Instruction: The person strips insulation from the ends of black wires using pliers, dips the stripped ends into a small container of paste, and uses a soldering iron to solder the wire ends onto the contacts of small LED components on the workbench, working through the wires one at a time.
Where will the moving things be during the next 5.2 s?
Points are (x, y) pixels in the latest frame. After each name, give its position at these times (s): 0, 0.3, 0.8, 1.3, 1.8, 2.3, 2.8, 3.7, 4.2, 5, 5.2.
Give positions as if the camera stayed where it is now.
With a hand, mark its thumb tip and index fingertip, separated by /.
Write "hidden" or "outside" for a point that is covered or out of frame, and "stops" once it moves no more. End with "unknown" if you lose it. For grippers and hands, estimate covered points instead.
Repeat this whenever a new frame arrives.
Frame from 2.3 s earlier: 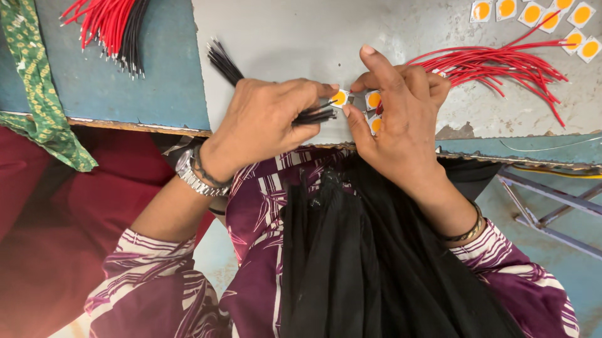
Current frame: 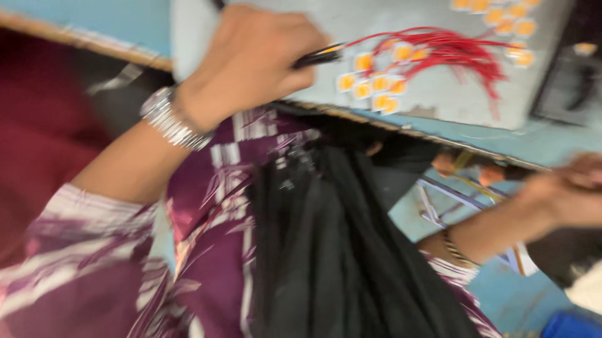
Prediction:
bundle of black wires: (268, 47) (247, 35) (263, 37) (274, 42) (278, 47) (280, 47) (283, 48) (286, 49) (250, 3) (262, 78) (256, 77)
yellow and blue soldering iron: hidden (554, 138) (544, 119) (469, 106) (465, 102) (461, 106) (465, 104) (513, 103) (388, 76) (384, 60) (380, 60)
white and yellow LED chip: (329, 50) (322, 52) (331, 43) (336, 44) (336, 43) (335, 42) (339, 43) (338, 44) (331, 16) (328, 42) (328, 42)
white and yellow LED chip: (346, 83) (346, 83) (346, 83) (346, 83) (346, 83) (346, 83) (346, 83) (346, 83) (346, 83) (342, 67) (339, 69)
left hand: (309, 67)/(320, 46) (303, 64)/(315, 44) (311, 64)/(320, 43) (314, 61)/(323, 41) (308, 60)/(318, 43) (306, 61)/(316, 44) (308, 61)/(316, 46) (310, 58)/(312, 44) outside (315, 93)/(308, 88) (309, 102)/(303, 95)

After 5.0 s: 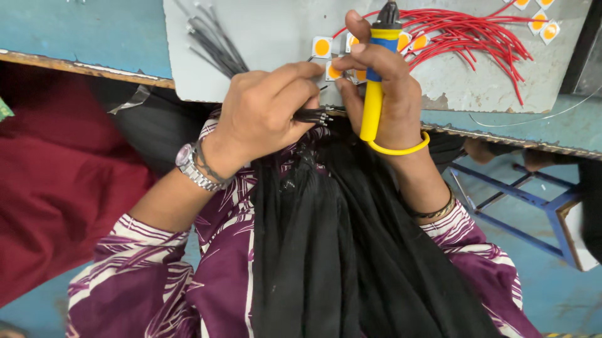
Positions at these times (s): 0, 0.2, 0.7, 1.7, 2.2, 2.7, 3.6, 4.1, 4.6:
bundle of black wires: (259, 89) (255, 88) (250, 82) (253, 82) (254, 82) (250, 82) (306, 82) (315, 79) (324, 77)
yellow and blue soldering iron: (381, 56) (377, 57) (499, 81) (473, 128) (470, 125) (503, 122) (481, 120) (476, 105) (495, 93)
left hand: (312, 98)/(304, 94) (310, 106)/(302, 101) (312, 109)/(304, 95) (315, 113)/(311, 90) (315, 109)/(309, 91) (314, 109)/(310, 93) (310, 89)/(317, 73) unknown
right hand: (341, 76)/(360, 51) (336, 78)/(355, 52) (490, 115)/(514, 51) (454, 119)/(463, 112) (444, 107)/(454, 103) (508, 110)/(512, 102) (486, 113)/(484, 102) (494, 110)/(485, 102) (512, 101)/(499, 91)

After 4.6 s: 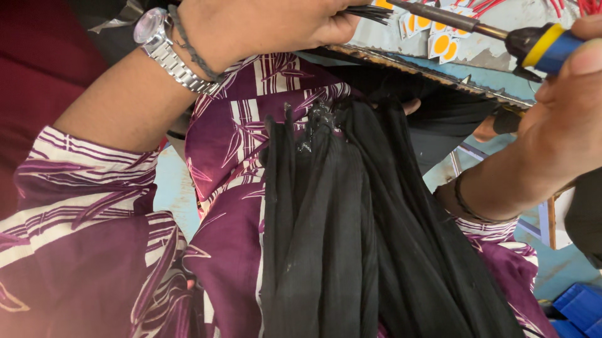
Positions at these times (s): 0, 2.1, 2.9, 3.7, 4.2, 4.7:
bundle of black wires: (362, 11) outside outside (344, 2) (359, 11) (364, 10)
yellow and blue soldering iron: (555, 49) (457, 8) (454, 20) (582, 91) (557, 79) (554, 71)
white and yellow LED chip: (383, 4) outside outside stops
white and yellow LED chip: outside outside (391, 5) (396, 2) stops
left hand: (357, 27)/(360, 10) outside (359, 25)/outside (361, 12)/outside (367, 16)/outside (363, 15)/outside
right hand: (576, 58)/(558, 47) (409, 1)/outside (405, 12)/outside outside/(592, 91) (557, 74)/(570, 57) (562, 66)/(563, 55)

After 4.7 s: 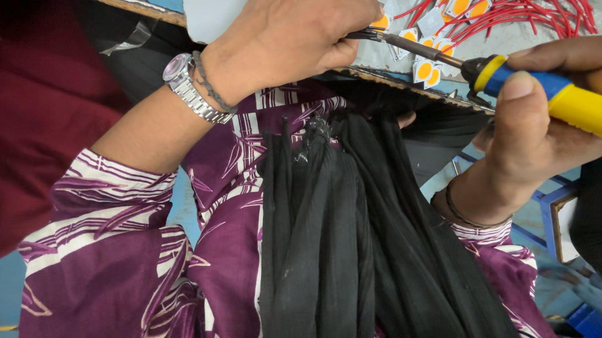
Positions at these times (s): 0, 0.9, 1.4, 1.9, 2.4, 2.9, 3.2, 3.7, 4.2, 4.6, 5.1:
bundle of black wires: (348, 33) (359, 35) (362, 34) (331, 4) outside (274, 4) (278, 19) (282, 30) stops
yellow and blue soldering iron: (525, 84) (539, 83) (558, 80) (526, 41) (465, 10) (458, 4) (417, 28) (453, 33) (589, 94) (513, 116) (505, 109)
white and yellow LED chip: (380, 21) (383, 22) (383, 21) (387, 0) outside stops
white and yellow LED chip: (407, 38) (407, 38) (407, 38) (407, 38) (408, 35) (387, 8) (363, 35) stops
left hand: (347, 37)/(362, 20) (349, 36)/(349, 27) (350, 34)/(350, 27) unknown
right hand: (530, 80)/(534, 70) (544, 78)/(545, 64) (574, 80)/(562, 70) (470, 60)/(516, 29) (410, 44)/(439, 3) (393, 16)/outside (377, 42)/(396, 15) (405, 42)/(444, 8) outside/(598, 81) (508, 107)/(513, 95) (495, 101)/(503, 87)

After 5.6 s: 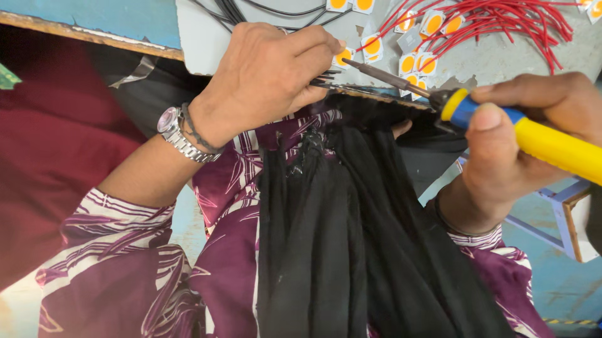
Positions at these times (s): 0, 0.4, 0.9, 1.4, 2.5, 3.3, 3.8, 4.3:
bundle of black wires: (263, 54) (260, 50) (258, 48) (254, 46) (244, 27) (261, 41) (247, 42) (232, 44)
yellow and blue soldering iron: (489, 117) (471, 118) (490, 121) (513, 55) (414, 7) (377, 28) (384, 26) (377, 28)
white and yellow LED chip: (343, 57) (342, 57) (339, 59) (339, 51) outside (332, 2) stops
white and yellow LED chip: (372, 45) (372, 45) (372, 45) (372, 45) (372, 45) (333, 39) (331, 48) (328, 46)
left hand: (321, 92)/(323, 57) (318, 94)/(324, 55) (318, 92)/(313, 65) (314, 79)/(306, 61) (313, 34)/(318, 7) (306, 53)/(304, 45) (301, 67)/(303, 42) (302, 67)/(296, 53)
right hand: (482, 109)/(491, 97) (466, 112)/(480, 94) (489, 114)/(499, 87) (487, 82)/(517, 26) (358, 54)/(394, 5) (342, 46)/(360, 14) (343, 54)/(366, 19) (337, 55)/(358, 19)

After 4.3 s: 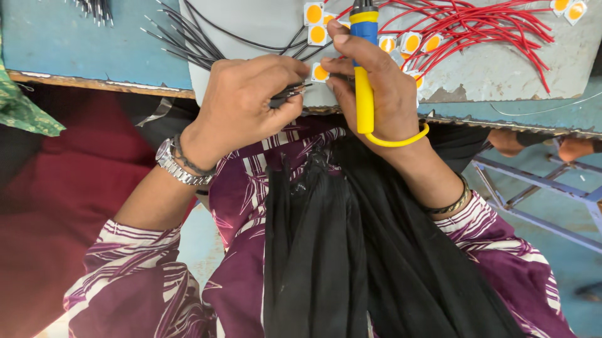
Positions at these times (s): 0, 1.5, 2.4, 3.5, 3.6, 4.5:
bundle of black wires: (235, 80) (253, 78) (257, 79) stops
yellow and blue soldering iron: (364, 52) (458, 113) (477, 108) (470, 108) stops
left hand: (298, 93)/(292, 82) (306, 100)/(304, 76) (303, 94)/(308, 70) stops
right hand: (331, 79)/(344, 47) (448, 110)/(466, 95) (452, 108)/(467, 90) (448, 109)/(461, 91) (453, 106)/(468, 88) (455, 105)/(467, 85)

